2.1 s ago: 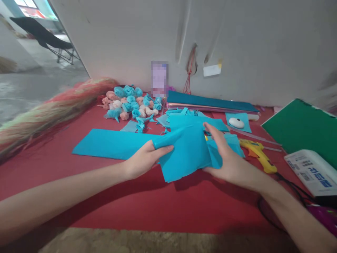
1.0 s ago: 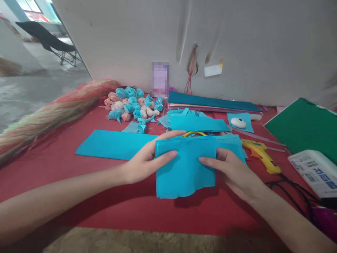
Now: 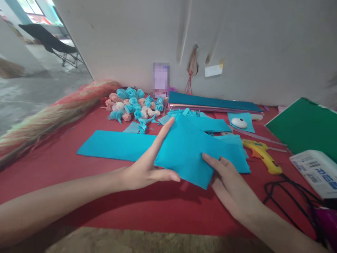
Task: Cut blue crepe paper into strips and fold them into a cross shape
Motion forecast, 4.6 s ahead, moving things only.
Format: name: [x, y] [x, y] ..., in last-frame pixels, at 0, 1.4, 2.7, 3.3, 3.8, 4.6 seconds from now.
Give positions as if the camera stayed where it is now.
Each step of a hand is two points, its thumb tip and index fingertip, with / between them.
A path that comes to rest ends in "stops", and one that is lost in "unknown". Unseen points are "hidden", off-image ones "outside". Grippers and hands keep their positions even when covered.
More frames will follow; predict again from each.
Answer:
folded blue crepe paper stack: [187, 152] [188, 162] [170, 166] [178, 185] [169, 215] [155, 214]
left hand: [182, 181]/[174, 119] [184, 159]/[178, 166] [161, 160]/[154, 176] [145, 139]/[155, 158] [174, 194]/[183, 202] [165, 186]/[164, 197]
right hand: [204, 154]/[200, 148] [199, 157]/[196, 153] [203, 152]/[191, 157] [201, 155]/[192, 165] [181, 186]/[174, 200] [204, 168]/[200, 173]

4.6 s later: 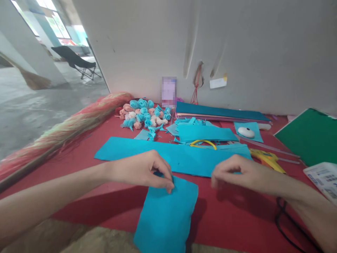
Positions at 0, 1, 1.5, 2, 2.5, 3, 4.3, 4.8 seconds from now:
folded blue crepe paper stack: [167, 216] [210, 220] [195, 219] [197, 194] [187, 174] [200, 202] [200, 223] [194, 231]
left hand: [175, 190]/[174, 200] [166, 184]/[165, 197] [195, 190]/[196, 191] [184, 179]/[196, 171] [188, 172]/[189, 165] [185, 177]/[195, 182] [174, 191]/[189, 212] [190, 190]/[185, 221]
right hand: [211, 174]/[208, 180] [203, 182]/[208, 194] [196, 186]/[200, 196] [200, 172]/[201, 179] [202, 170]/[192, 170] [212, 183]/[203, 184] [224, 189]/[228, 212] [197, 187]/[197, 230]

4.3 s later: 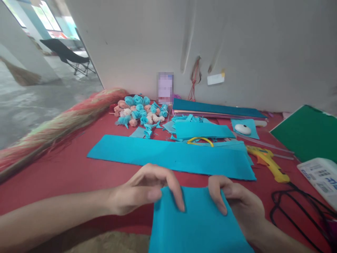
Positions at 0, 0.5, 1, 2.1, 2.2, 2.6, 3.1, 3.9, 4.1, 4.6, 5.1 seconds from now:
folded blue crepe paper stack: [196, 225] [190, 232] [175, 193] [190, 217] [191, 221] [211, 214] [189, 211] [186, 203] [185, 206] [181, 181] [201, 181]
left hand: [168, 193]/[185, 214] [186, 189]/[181, 222] [166, 160]/[162, 184] [185, 192]/[182, 214] [185, 195]/[175, 220] [182, 173]/[178, 186] [186, 191]/[160, 186] [183, 190]/[186, 197] [185, 191]/[187, 201] [181, 170]/[183, 177] [186, 172]/[188, 175]
right hand: [220, 188]/[225, 212] [193, 187]/[193, 231] [216, 161]/[229, 190] [180, 201]/[203, 203] [183, 204]/[208, 202] [201, 195]/[228, 193] [194, 190]/[217, 203] [192, 184]/[188, 178] [190, 191]/[195, 207] [195, 175]/[192, 175] [213, 168]/[203, 156]

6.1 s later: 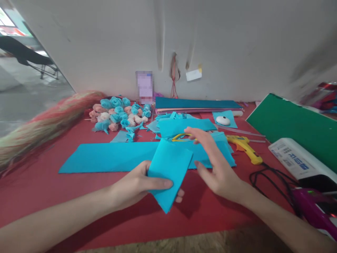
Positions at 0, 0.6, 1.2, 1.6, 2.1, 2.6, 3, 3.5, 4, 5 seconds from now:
folded blue crepe paper stack: [170, 172] [172, 188] [168, 190] [164, 199] [175, 165] [168, 157] [167, 158] [163, 154] [167, 153] [157, 147]
left hand: [177, 187]/[180, 185] [177, 188]/[166, 191] [179, 175]/[151, 180] [178, 174]/[152, 180] [166, 176]/[164, 159] [160, 171]/[166, 149] [168, 165]/[172, 149] [167, 165]/[161, 144] [167, 159]/[169, 143] unknown
right hand: [196, 155]/[183, 134] [174, 180]/[176, 181] [177, 156]/[177, 171] [172, 161]/[183, 175] [181, 141]/[190, 155] [177, 143]/[177, 144] [171, 157]/[168, 144] [168, 161]/[169, 144] [168, 160]/[169, 144] [181, 145]/[179, 132]

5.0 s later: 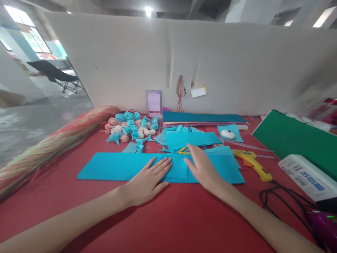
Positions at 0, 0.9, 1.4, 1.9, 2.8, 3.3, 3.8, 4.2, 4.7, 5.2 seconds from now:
short blue crepe paper strip: [192, 139] [187, 133] [192, 134] [190, 129] [178, 176] [189, 179] [191, 188] [191, 196] stops
right hand: [188, 158]/[186, 145] [208, 119]/[208, 113] [203, 113]/[204, 113] [190, 115]/[185, 113] [190, 123]/[189, 122] [186, 139]/[185, 140] [190, 207]/[184, 206] [192, 225]/[187, 230] [195, 228]/[186, 230] [193, 231]/[187, 233]

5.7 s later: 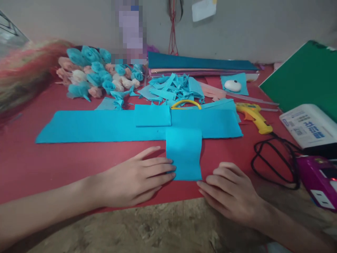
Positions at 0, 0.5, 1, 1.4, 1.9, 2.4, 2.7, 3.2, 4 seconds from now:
left hand: [159, 186]/[175, 179] [158, 185]/[176, 179] [158, 184]/[176, 178] [158, 185]/[176, 180] [177, 176]/[185, 173] [180, 174]/[193, 158] [179, 175]/[191, 141] [178, 175]/[189, 136] [178, 175]/[187, 133]
right hand: [203, 188]/[198, 186] [205, 188]/[199, 185] [205, 189]/[198, 185] [205, 197]/[191, 188] [197, 203]/[186, 185] [198, 202]/[186, 186] [198, 204]/[185, 186] [198, 205]/[185, 186] [190, 126]/[207, 136]

